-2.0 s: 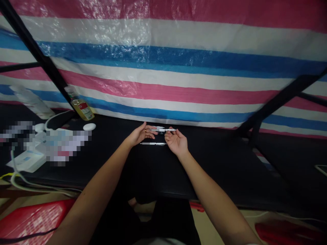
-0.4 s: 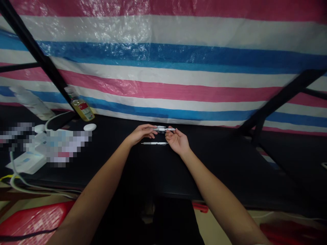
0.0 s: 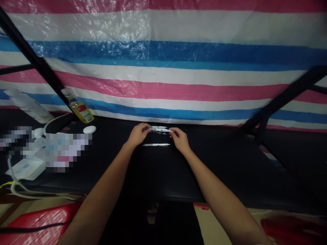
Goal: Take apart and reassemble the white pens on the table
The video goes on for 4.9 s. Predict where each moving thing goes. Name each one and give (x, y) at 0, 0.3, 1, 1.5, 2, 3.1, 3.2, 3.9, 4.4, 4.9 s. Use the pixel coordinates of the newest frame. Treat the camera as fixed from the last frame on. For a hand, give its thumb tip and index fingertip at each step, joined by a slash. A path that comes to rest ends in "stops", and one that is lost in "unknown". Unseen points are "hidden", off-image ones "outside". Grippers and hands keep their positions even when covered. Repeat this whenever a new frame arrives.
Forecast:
white pen: (156, 145) (156, 145) (156, 145) (156, 145) (159, 145) (161, 133) stops
left hand: (151, 130)/(152, 129) (148, 129)/(150, 128) (148, 131)/(149, 129) (148, 130)/(148, 131) (156, 147)/(154, 145) (158, 134)/(157, 136) (157, 134)/(157, 137) (158, 136)/(156, 132) (159, 135)/(160, 130) (158, 133)/(160, 129)

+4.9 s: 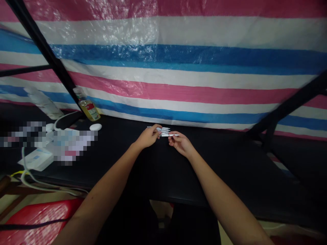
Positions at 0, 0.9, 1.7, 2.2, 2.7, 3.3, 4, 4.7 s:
white pen: (166, 135) (166, 138) (167, 138) (169, 137) (172, 137) (170, 138) (162, 147) (164, 146)
left hand: (161, 133)/(163, 129) (163, 142)/(164, 135) (159, 141)/(160, 140) (158, 138)/(159, 135) (161, 140)/(159, 140) (159, 137)/(160, 138) (160, 135)/(163, 134) (158, 135)/(159, 134)
right hand: (172, 136)/(171, 133) (169, 139)/(167, 136) (170, 138)/(169, 137) (171, 136)/(171, 136) (173, 134)/(173, 135) (172, 136)/(171, 136) (167, 145)/(168, 144) (177, 137)/(175, 138)

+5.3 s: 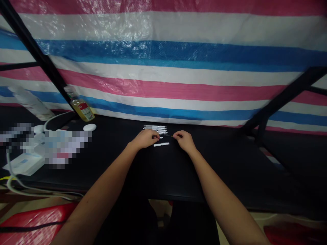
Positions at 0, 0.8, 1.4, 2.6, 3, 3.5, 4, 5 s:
gray pen grip section: hidden hidden (152, 135) (149, 139) (149, 143) (148, 143) (148, 144) hidden
left hand: (158, 139)/(160, 140) (158, 136)/(163, 136) (153, 137)/(156, 135) (149, 128)/(150, 132) (156, 137)/(156, 136) (152, 138)/(153, 138) stops
right hand: (175, 135)/(173, 137) (169, 139)/(167, 140) (172, 134)/(170, 136) (175, 131)/(173, 135) (170, 135)/(165, 136) (167, 139)/(158, 140) (167, 139)/(159, 139) (169, 137)/(167, 138)

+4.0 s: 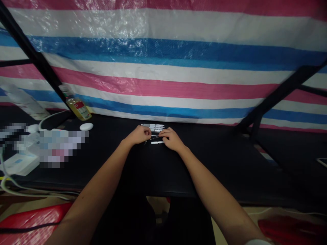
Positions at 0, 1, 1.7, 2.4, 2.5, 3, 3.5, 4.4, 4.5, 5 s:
white pen: (157, 142) (157, 142) (157, 142) (157, 142) (157, 142) (157, 142) (157, 142) (166, 136) (165, 136) (163, 137)
gray pen grip section: (146, 142) hidden hidden hidden hidden hidden (146, 132) (143, 132) (143, 132) (145, 134)
left hand: (150, 137)/(151, 137) (151, 138)/(149, 137) (148, 137)/(150, 136) (149, 138)/(152, 138) (149, 138)/(153, 138) (151, 136)/(153, 135) (149, 135)/(150, 134) (137, 133)/(138, 133) (138, 134)/(139, 134) (140, 134)/(140, 135)
right hand: (164, 138)/(157, 138) (167, 135)/(165, 136) (177, 135)/(175, 136) (174, 135)/(172, 137) (173, 135)/(170, 137) (169, 134)/(166, 136) (162, 136)/(161, 134) (168, 137)/(167, 137) stops

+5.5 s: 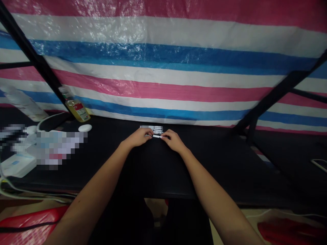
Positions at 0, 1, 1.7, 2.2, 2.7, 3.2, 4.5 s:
left hand: (151, 137)/(154, 136) (156, 133)/(155, 128) (154, 133)/(153, 130) (153, 131)/(152, 132) (153, 133)/(152, 132) (153, 132)/(152, 131) (142, 121)/(151, 131)
right hand: (162, 137)/(160, 137) (165, 133)/(162, 135) (165, 133)/(162, 134) (165, 133)/(162, 135) (165, 131)/(163, 135) (165, 130)/(164, 136) (170, 131)/(168, 130)

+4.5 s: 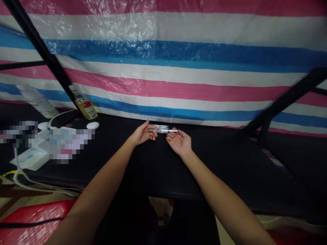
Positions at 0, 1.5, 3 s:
white pen: (163, 131) (166, 127) (158, 123)
left hand: (149, 120)/(158, 130) (156, 126)/(156, 127) (147, 125)/(148, 120)
right hand: (177, 130)/(175, 129) (177, 128)/(178, 127) (163, 132)/(169, 123)

